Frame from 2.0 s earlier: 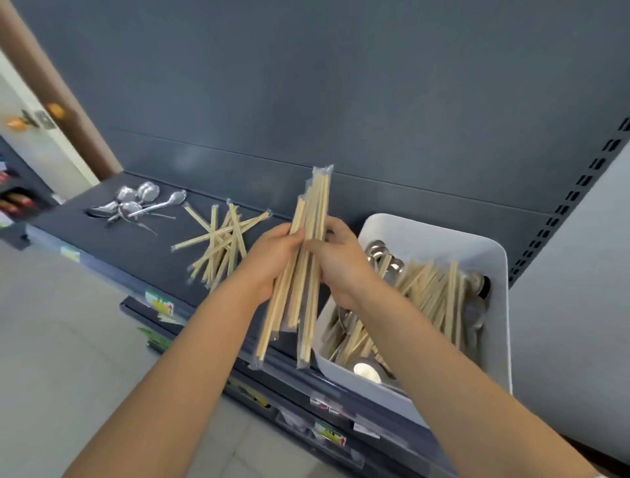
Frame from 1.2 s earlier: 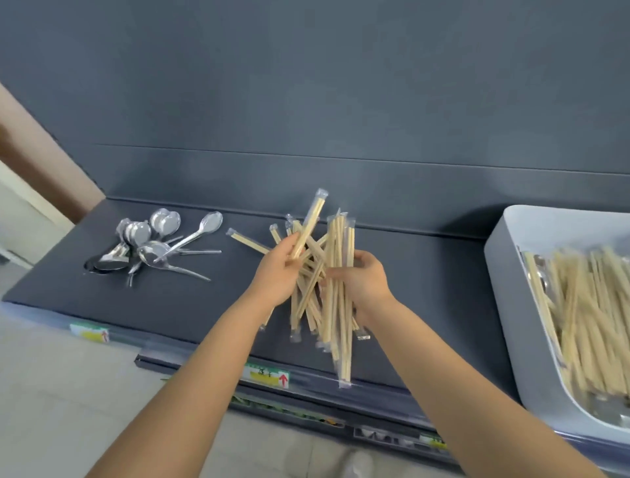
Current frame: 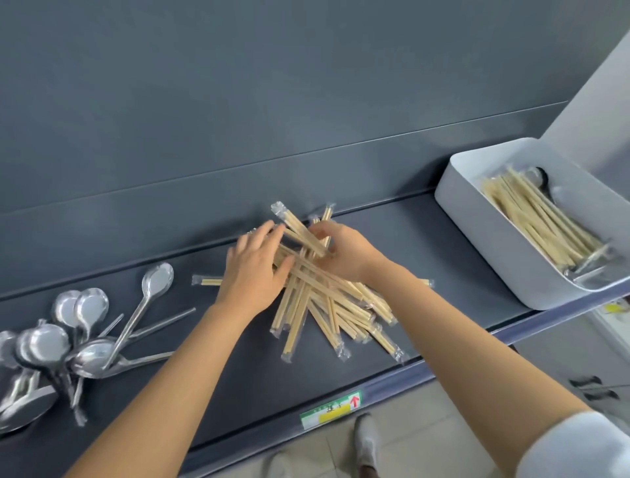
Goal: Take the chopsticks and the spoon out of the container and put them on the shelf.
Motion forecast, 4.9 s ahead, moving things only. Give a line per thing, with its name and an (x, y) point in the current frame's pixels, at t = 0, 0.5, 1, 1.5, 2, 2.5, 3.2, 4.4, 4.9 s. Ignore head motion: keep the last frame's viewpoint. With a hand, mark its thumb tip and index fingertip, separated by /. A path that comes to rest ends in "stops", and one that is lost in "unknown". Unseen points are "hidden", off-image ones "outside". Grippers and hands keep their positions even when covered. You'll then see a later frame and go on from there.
bunch of wrapped chopsticks: (325, 264) (326, 279) stops
bunch of metal spoons: hidden hidden hidden (544, 176) (539, 189) (538, 190) (574, 194) (178, 425) (70, 409)
left hand: (293, 252)/(278, 217) (402, 233)/(386, 207) (597, 226)/(574, 193) (550, 175)/(524, 162) (525, 176)/(516, 181) (512, 154)/(510, 154) (536, 185)/(536, 193) (157, 430)/(161, 433) (62, 396)/(46, 418)
right hand: (322, 259)/(309, 231) (409, 258)/(407, 219) (603, 226)/(598, 196) (554, 201)/(537, 196) (554, 200)/(546, 185) (542, 188)/(528, 183) (555, 186)/(563, 195) (189, 398)/(195, 402) (98, 367)/(107, 370)

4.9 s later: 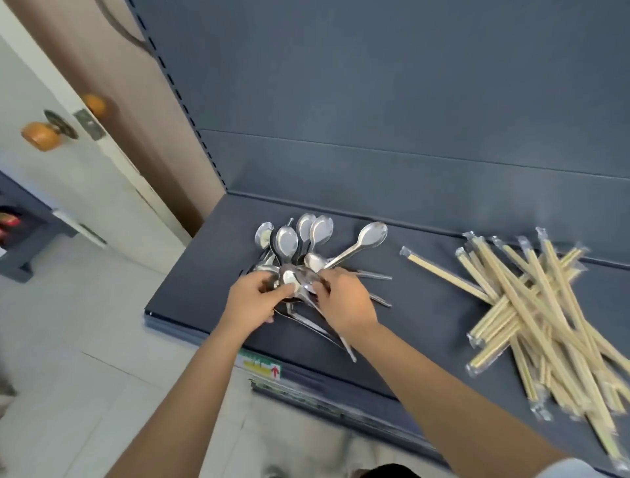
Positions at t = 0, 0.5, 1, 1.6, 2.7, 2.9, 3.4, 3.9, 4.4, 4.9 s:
bunch of metal spoons: (303, 298) (280, 284) (284, 298) hidden hidden hidden hidden hidden hidden hidden
bunch of wrapped chopsticks: hidden hidden hidden hidden outside outside outside outside outside (608, 304)
left hand: (292, 285)/(280, 293) (275, 283)/(282, 262) (543, 390)/(546, 313) outside outside outside outside outside (610, 350)/(585, 306) (575, 293)/(580, 264)
right hand: (319, 280)/(320, 284) (325, 296)/(324, 270) (567, 430)/(600, 394) outside outside outside outside outside outside/(615, 323) outside/(614, 300)

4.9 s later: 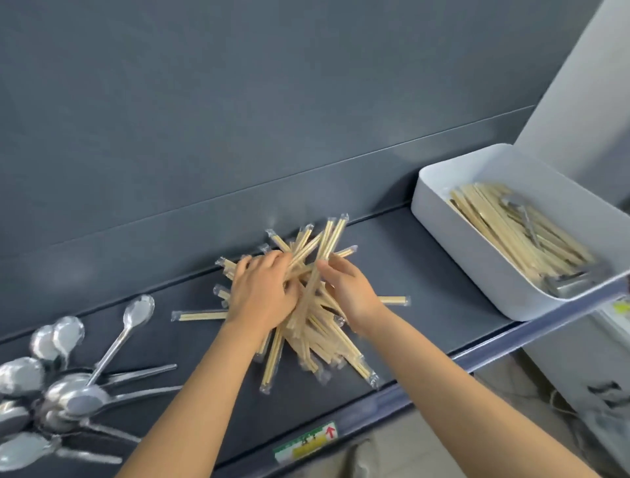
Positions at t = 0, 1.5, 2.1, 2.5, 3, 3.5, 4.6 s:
bunch of metal spoons: hidden (536, 208) (502, 186) (500, 197) (532, 196) (516, 240) (52, 438)
left hand: (295, 276)/(293, 250) (460, 210)/(451, 202) (475, 241)/(468, 190) (470, 178)/(467, 163) (500, 175)/(494, 178) (478, 244)/(470, 216) (18, 412)/outside
right hand: (318, 264)/(310, 270) (542, 224)/(539, 222) (502, 184)/(504, 195) (495, 195)/(498, 202) (512, 195)/(524, 207) (495, 229)/(501, 254) (98, 369)/(113, 400)

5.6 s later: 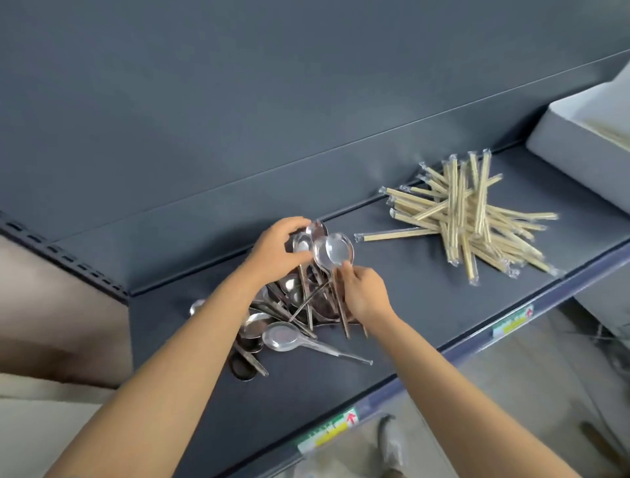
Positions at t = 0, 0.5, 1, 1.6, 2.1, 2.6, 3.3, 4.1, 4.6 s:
bunch of metal spoons: (323, 271) (307, 289) (298, 284) (327, 269) hidden hidden hidden hidden hidden
bunch of wrapped chopsticks: hidden hidden hidden hidden hidden (615, 163) (612, 166) (617, 139) (613, 141)
bunch of wrapped chopsticks: hidden hidden hidden hidden hidden outside (619, 155) (625, 137) (622, 146)
left hand: (309, 256)/(310, 225) (301, 279)/(306, 278) (276, 261)/(277, 257) (510, 218)/(484, 194) outside outside/(595, 138) outside/(608, 152) outside/(625, 123) outside/(623, 124)
right hand: (347, 257)/(346, 289) (330, 283)/(330, 301) (334, 291)/(342, 267) (539, 252)/(537, 222) outside outside (617, 147)/(610, 149) (624, 118)/(610, 123) (629, 124)/(606, 113)

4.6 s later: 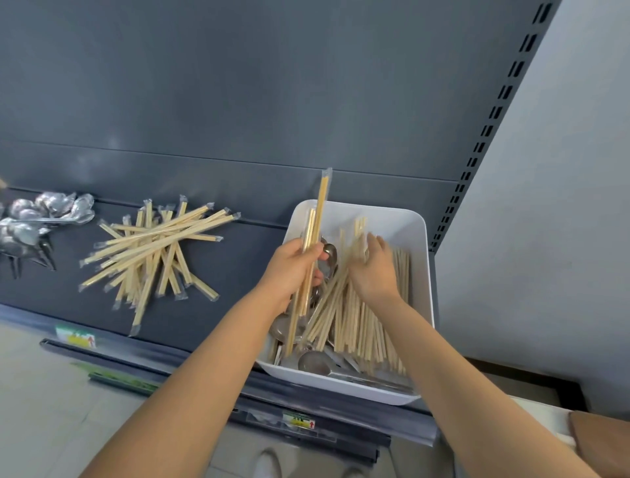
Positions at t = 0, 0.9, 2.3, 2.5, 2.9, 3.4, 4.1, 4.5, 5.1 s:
bunch of wrapped chopsticks: (308, 261) (81, 271) (144, 241) (144, 241) (144, 241) (144, 241) hidden hidden hidden
bunch of wrapped chopsticks: (349, 281) (145, 233) hidden hidden hidden hidden hidden hidden hidden
bunch of metal spoons: hidden hidden hidden (314, 277) (314, 277) (319, 282) (324, 267) (327, 259) (329, 262)
left hand: (319, 245)/(323, 248) (82, 220)/(97, 226) (287, 252)/(306, 231) (298, 297)/(310, 281) (302, 278)/(321, 270) (319, 288)/(319, 286) (331, 242)/(320, 244) (345, 228)/(337, 233) (328, 247)/(332, 244)
right hand: (353, 258)/(361, 237) (160, 252)/(159, 254) (302, 267)/(321, 258) (317, 289)/(337, 288) (332, 282)/(356, 273) (335, 270)/(356, 258) (341, 250)/(338, 249) (339, 240)/(336, 254) (371, 277)/(366, 289)

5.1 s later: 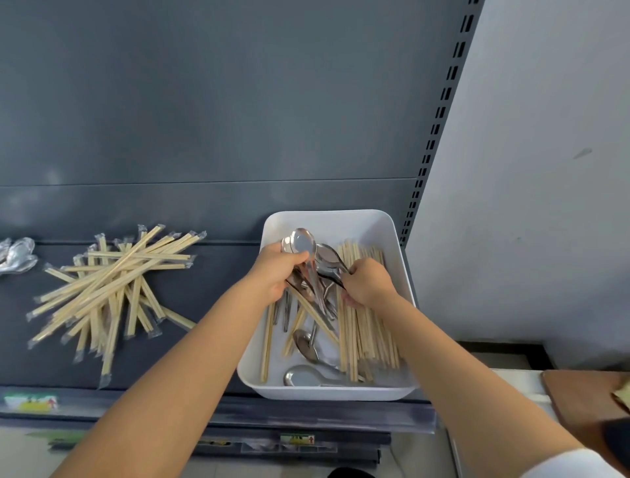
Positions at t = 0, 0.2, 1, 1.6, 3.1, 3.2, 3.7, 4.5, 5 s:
bunch of metal spoons: (308, 271) (306, 273) (16, 317) outside outside outside hidden hidden hidden
bunch of metal spoons: hidden hidden hidden hidden hidden hidden (75, 346) (323, 293) (320, 296)
left hand: (305, 257)/(309, 252) (307, 255)/(308, 252) outside outside outside outside (46, 454)/(89, 350) (320, 270)/(329, 261) (319, 278)/(319, 277)
right hand: (351, 279)/(348, 292) (349, 267)/(350, 265) (0, 322)/(7, 335) outside outside outside outside/(69, 434) (330, 292)/(341, 287) (320, 281)/(323, 255)

